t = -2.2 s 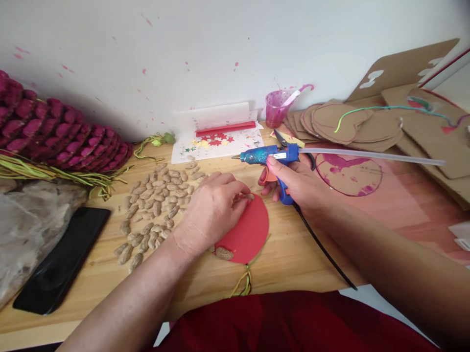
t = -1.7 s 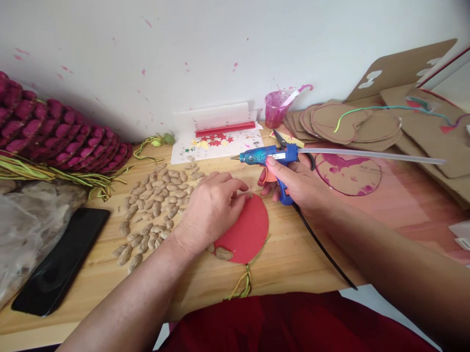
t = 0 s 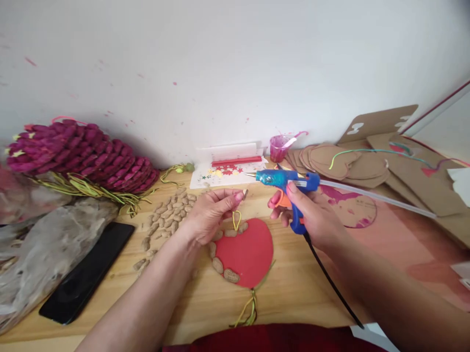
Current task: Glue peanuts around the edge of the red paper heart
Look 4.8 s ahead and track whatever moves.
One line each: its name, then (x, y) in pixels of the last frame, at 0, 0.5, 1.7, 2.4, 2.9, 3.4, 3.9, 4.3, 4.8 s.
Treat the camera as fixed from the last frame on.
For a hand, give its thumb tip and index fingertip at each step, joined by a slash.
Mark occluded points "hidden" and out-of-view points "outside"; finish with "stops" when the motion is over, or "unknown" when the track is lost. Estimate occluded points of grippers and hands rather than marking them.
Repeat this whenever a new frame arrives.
blue hot glue gun: (289, 184) (295, 192) (294, 194) (293, 192) (293, 193) (292, 193) (291, 192) (288, 200) (286, 201)
peanut shell: (244, 194) (237, 187) (238, 190) (237, 188) (236, 188) (235, 187) stops
left hand: (248, 197)/(243, 200) (237, 188)/(232, 197) (238, 188)/(232, 199) (236, 189)/(228, 199) (235, 188)/(228, 197) (235, 188)/(227, 198) (234, 188)/(229, 196) (232, 185)/(223, 196) (233, 185)/(222, 197)
right hand: (284, 183)/(275, 197) (285, 197)/(277, 208) (284, 201)/(279, 217) (285, 196)/(282, 215) (284, 198)/(282, 217) (283, 198)/(281, 217) (282, 197)/(282, 216) (277, 208)/(279, 224) (276, 211)/(278, 226)

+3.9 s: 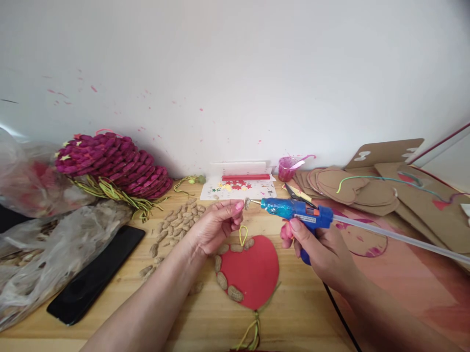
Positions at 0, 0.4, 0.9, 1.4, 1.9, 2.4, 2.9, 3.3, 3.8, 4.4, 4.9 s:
blue hot glue gun: (299, 213) (296, 220) (294, 221) (295, 220) (296, 221) (297, 220) (295, 220) (294, 207) (287, 212) (284, 215) (283, 215)
peanut shell: (246, 202) (243, 200) (244, 201) (243, 200) (244, 200) (243, 200) (243, 199) (258, 216) (264, 238) stops
left hand: (246, 204)/(239, 211) (244, 201)/(233, 211) (245, 202)/(233, 212) (245, 202)/(232, 212) (244, 201)/(231, 213) (244, 201)/(231, 213) (244, 202)/(232, 212) (261, 221)/(255, 219) (257, 240)/(262, 240) stops
right hand: (290, 218)/(290, 236) (285, 228)/(286, 243) (284, 230)/(285, 245) (286, 228)/(288, 245) (287, 227)/(289, 243) (286, 228)/(288, 243) (285, 227)/(287, 241) (289, 204)/(282, 216) (278, 210)/(273, 220) (273, 214)/(270, 228) (274, 214)/(268, 227)

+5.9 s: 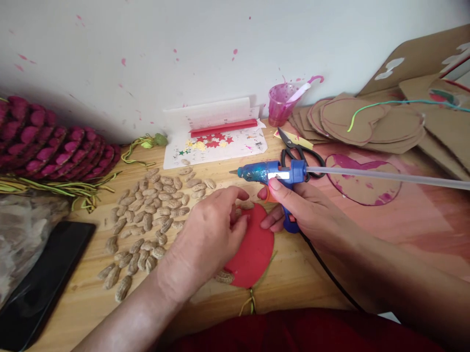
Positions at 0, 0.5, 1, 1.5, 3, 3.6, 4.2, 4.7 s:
blue hot glue gun: (278, 175) (279, 174) (278, 175) (277, 175) (281, 175) (283, 172) (288, 165) (287, 166)
left hand: (242, 213)/(249, 203) (242, 206)/(249, 205) (243, 205)/(251, 207) (243, 207)/(252, 210) (246, 221)/(248, 225) (244, 220)/(249, 221) (238, 219)/(247, 222) (235, 219)/(252, 195)
right hand: (264, 177)/(258, 192) (264, 179)/(261, 194) (265, 179)/(261, 194) (263, 179)/(261, 193) (263, 181)/(263, 182) (264, 177)/(266, 174) (272, 169)/(271, 171) (274, 163)/(267, 173)

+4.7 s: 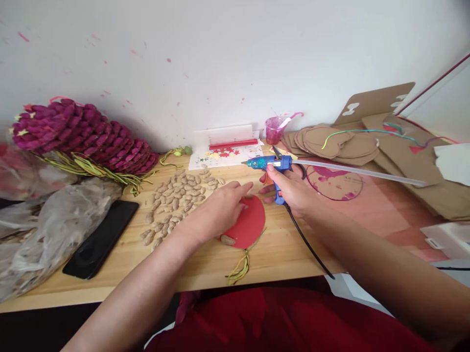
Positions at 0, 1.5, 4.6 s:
left hand: (238, 201)/(250, 188) (239, 245)/(221, 203) (180, 212)/(183, 208)

